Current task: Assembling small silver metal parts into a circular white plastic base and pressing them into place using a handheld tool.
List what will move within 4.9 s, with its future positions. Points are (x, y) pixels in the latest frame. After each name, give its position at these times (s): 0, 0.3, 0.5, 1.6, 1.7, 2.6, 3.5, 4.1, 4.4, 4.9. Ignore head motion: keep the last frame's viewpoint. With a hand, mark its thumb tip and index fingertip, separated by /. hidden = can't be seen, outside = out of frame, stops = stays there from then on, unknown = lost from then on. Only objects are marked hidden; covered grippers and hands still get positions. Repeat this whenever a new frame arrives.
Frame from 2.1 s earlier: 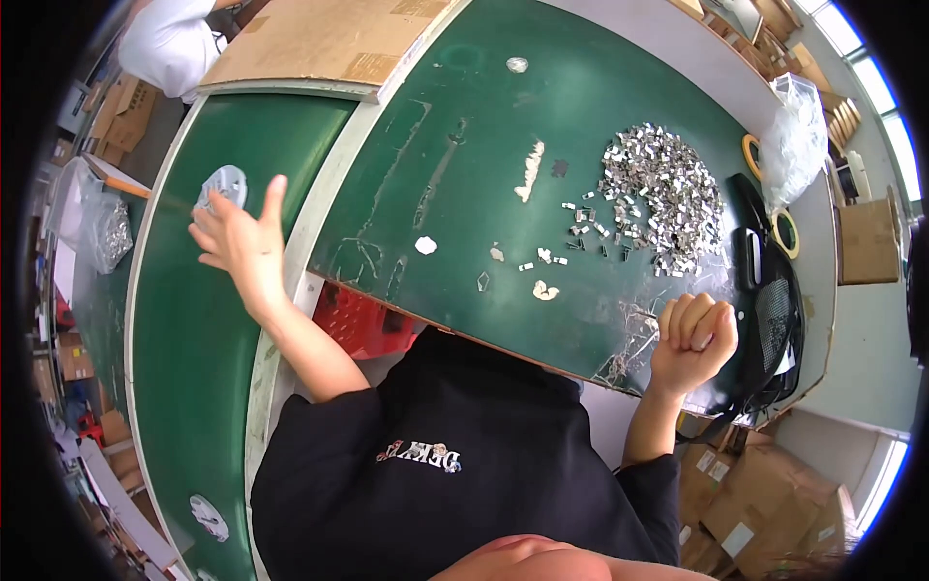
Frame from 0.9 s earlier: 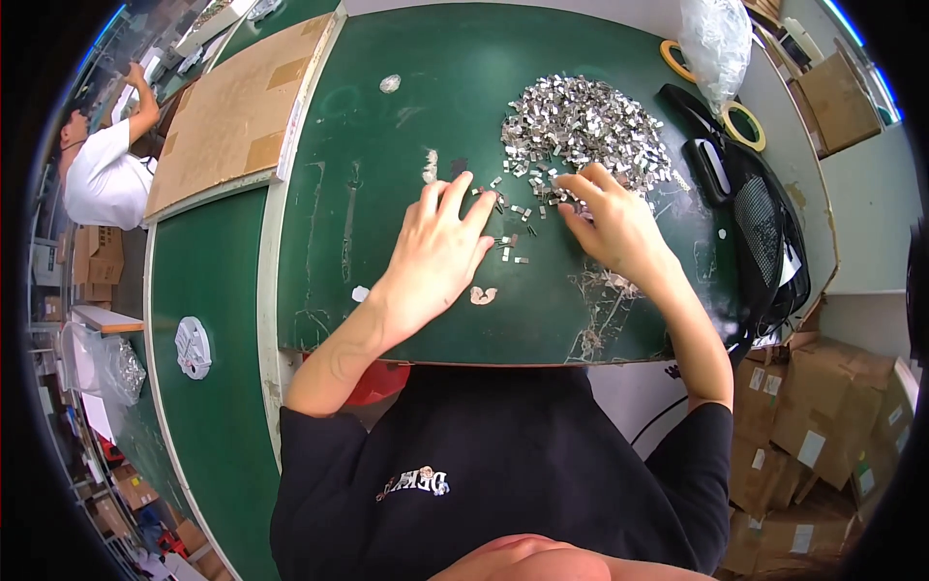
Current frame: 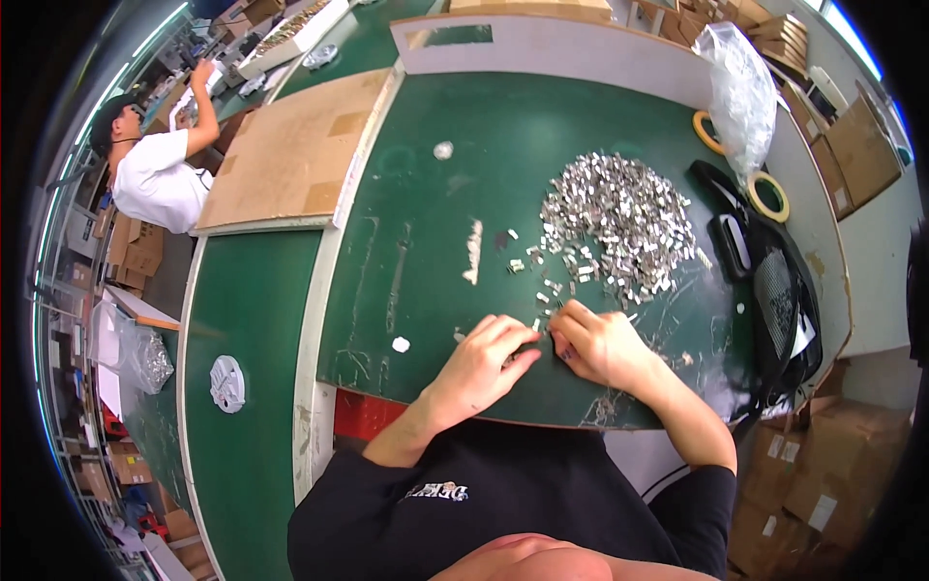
round white plastic base: hidden hidden hidden (342, 124) (373, 123) (545, 386) stops
small screwdriver: (568, 352) (576, 350) (582, 352) (588, 319) (582, 326) (620, 380) (610, 363) (604, 357) (603, 375) (573, 408)
small silver metal clip: hidden hidden hidden (561, 306) (552, 315) (569, 370) (561, 378) (557, 375) (552, 379) (542, 379)
left hand: (530, 354)/(536, 337) (529, 350)/(532, 337) (529, 351)/(533, 338) (359, 142)/(329, 133) (384, 149)/(352, 124) (539, 402)/(543, 371) (540, 387)/(545, 379) (544, 389)/(545, 381) (537, 390)/(539, 382) (525, 387)/(531, 377)
right hand: (566, 339)/(558, 329) (564, 330)/(559, 324) (567, 330)/(561, 326) (574, 313)/(567, 304) (569, 324)/(562, 317) (582, 376)/(567, 367) (569, 382)/(578, 378) (565, 377)/(571, 377) (563, 384)/(567, 381) (563, 385)/(551, 379)

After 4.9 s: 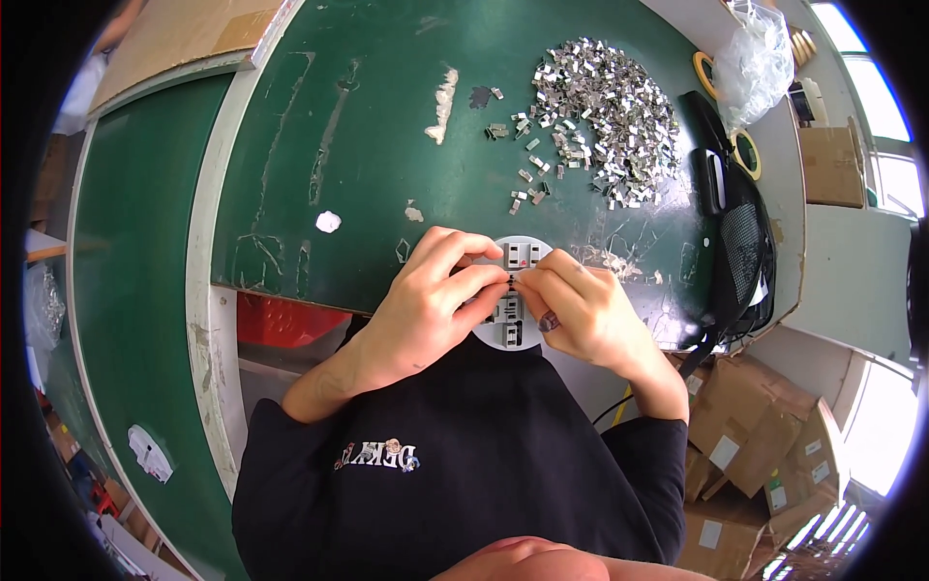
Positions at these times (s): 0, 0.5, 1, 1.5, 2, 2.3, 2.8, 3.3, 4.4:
small screwdriver: (550, 320) (536, 318) (607, 280) (584, 282) (597, 211) (576, 213) (602, 289) (582, 315) (571, 320)
small silver metal clip: hidden hidden hidden hidden (535, 199) (531, 191) (525, 274) (536, 281) (518, 286)
left hand: (490, 288)/(503, 278) (489, 289)/(501, 277) (514, 342)/(513, 245) (513, 345)/(511, 243) (514, 342)/(506, 239) (519, 319)/(505, 226) (509, 285)/(518, 264) (504, 285)/(515, 277) (489, 290)/(499, 281)
right hand: (536, 290)/(527, 282) (533, 303)/(523, 292) (602, 245)/(600, 304) (573, 230)/(564, 299) (559, 201)/(559, 207) (547, 205)/(538, 196) (537, 283)/(534, 266) (548, 294)/(549, 288) (540, 293)/(537, 287)

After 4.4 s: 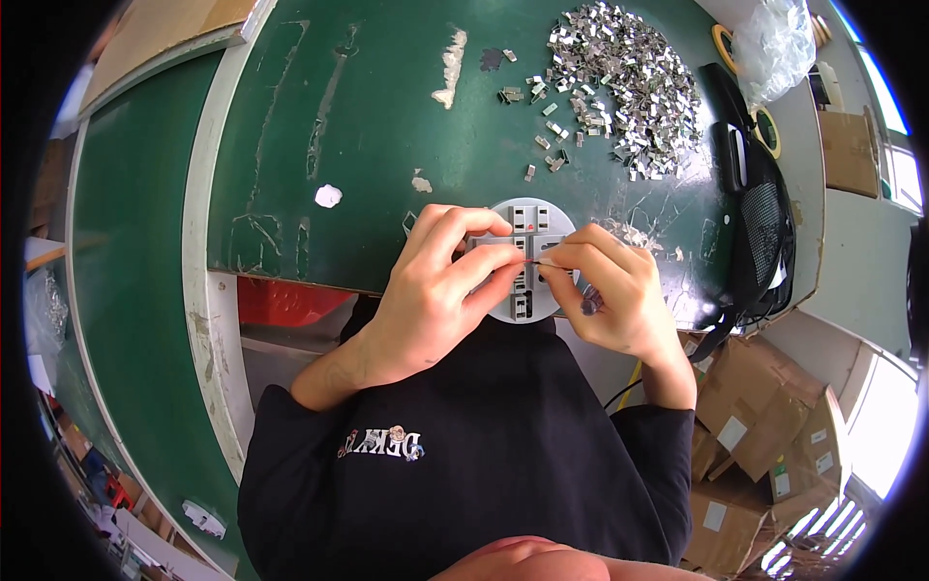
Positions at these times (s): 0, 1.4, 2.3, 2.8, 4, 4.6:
round white plastic base: (523, 260) (520, 264) (517, 265) (214, 288) (104, 395) (104, 395)
small screwdriver: (591, 299) (630, 287) (624, 288) (626, 246) (592, 246) (584, 254)
left hand: (503, 265)/(515, 256) (520, 300)/(521, 213) (521, 310)/(521, 197) (265, 285)/(173, 251) (549, 260)/(548, 246) (542, 271)/(548, 253)
right hand: (558, 269)/(555, 263) (603, 252)/(591, 305) (640, 242)/(611, 289) (692, 222)/(651, 233) (639, 195)/(628, 195) (625, 199)/(617, 202)

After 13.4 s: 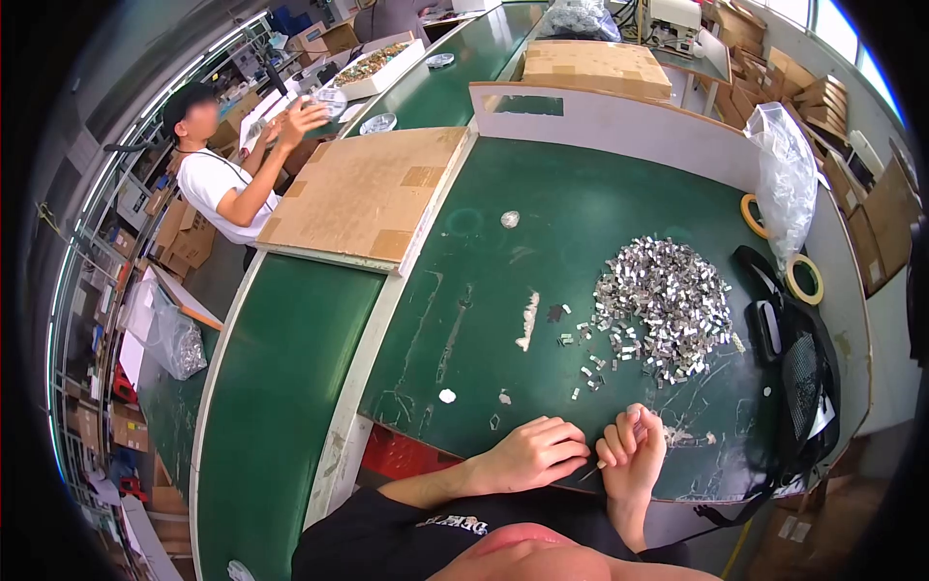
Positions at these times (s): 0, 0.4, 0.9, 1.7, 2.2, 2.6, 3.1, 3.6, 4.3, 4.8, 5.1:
round white plastic base: (328, 103) (328, 103) (413, 185) (546, 450) (543, 447) (538, 433) (542, 435) (541, 433) (538, 432) (542, 433) (546, 434)
small screwdriver: hidden (614, 455) (614, 452) (596, 387) (639, 427) (646, 429) (628, 430) (619, 427) (588, 443) (585, 445) (590, 435)
small silver metal clip: hidden hidden hidden (578, 385) (601, 431) (601, 433) (585, 433) (580, 431) (563, 427) stops
left hand: (578, 459)/(583, 452) (495, 316)/(490, 302) (432, 204)/(387, 187) (531, 480)/(567, 415) (562, 465)/(583, 431) (557, 458)/(561, 430) (564, 439)/(573, 435) (563, 437)/(570, 432) (548, 432)/(552, 426) (549, 433)/(552, 427) (552, 439)/(556, 421)

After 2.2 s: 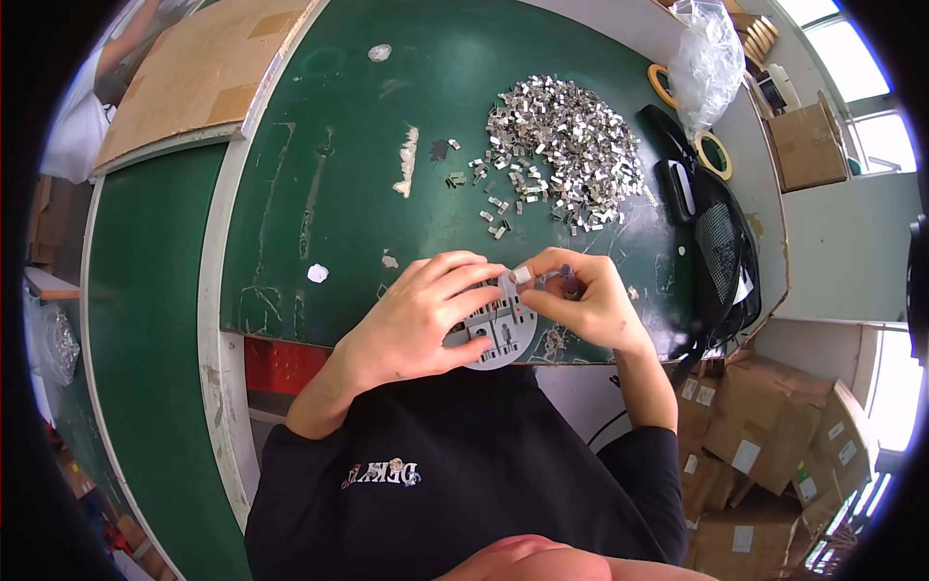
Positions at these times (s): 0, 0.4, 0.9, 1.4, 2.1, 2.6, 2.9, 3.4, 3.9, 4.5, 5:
round white plastic base: (488, 318) (478, 296) (473, 300) (466, 298) (456, 298) (458, 298) (461, 300) (469, 297) stops
small screwdriver: (563, 280) (570, 284) (549, 286) (538, 282) (503, 306) (500, 308) (506, 295) (523, 259) (507, 268) (519, 220) (531, 277)
small silver metal clip: (518, 289) (516, 291) (497, 294) (490, 292) (469, 289) (469, 291) (469, 290) hidden hidden hidden hidden
small silver metal clip: hidden hidden hidden hidden hidden hidden hidden hidden hidden (490, 214) (476, 252)
left hand: (475, 336)/(494, 291) (469, 329)/(469, 294) (472, 304)/(483, 297) (472, 302)/(479, 294) (451, 298)/(456, 289) (453, 299)/(456, 291) (458, 306)/(459, 282) (487, 348)/(466, 251) (486, 348)/(467, 252) (484, 344)/(464, 251) (461, 271)/(464, 257)
right hand: (525, 301)/(522, 288) (527, 300)/(526, 290) (514, 296)/(510, 288) (505, 294)/(503, 287) (500, 295)/(484, 282) (499, 305)/(482, 288) (495, 292)/(490, 291) (514, 223)/(528, 282) (490, 244)/(524, 291) (504, 221)/(504, 214) (486, 275)/(482, 263)

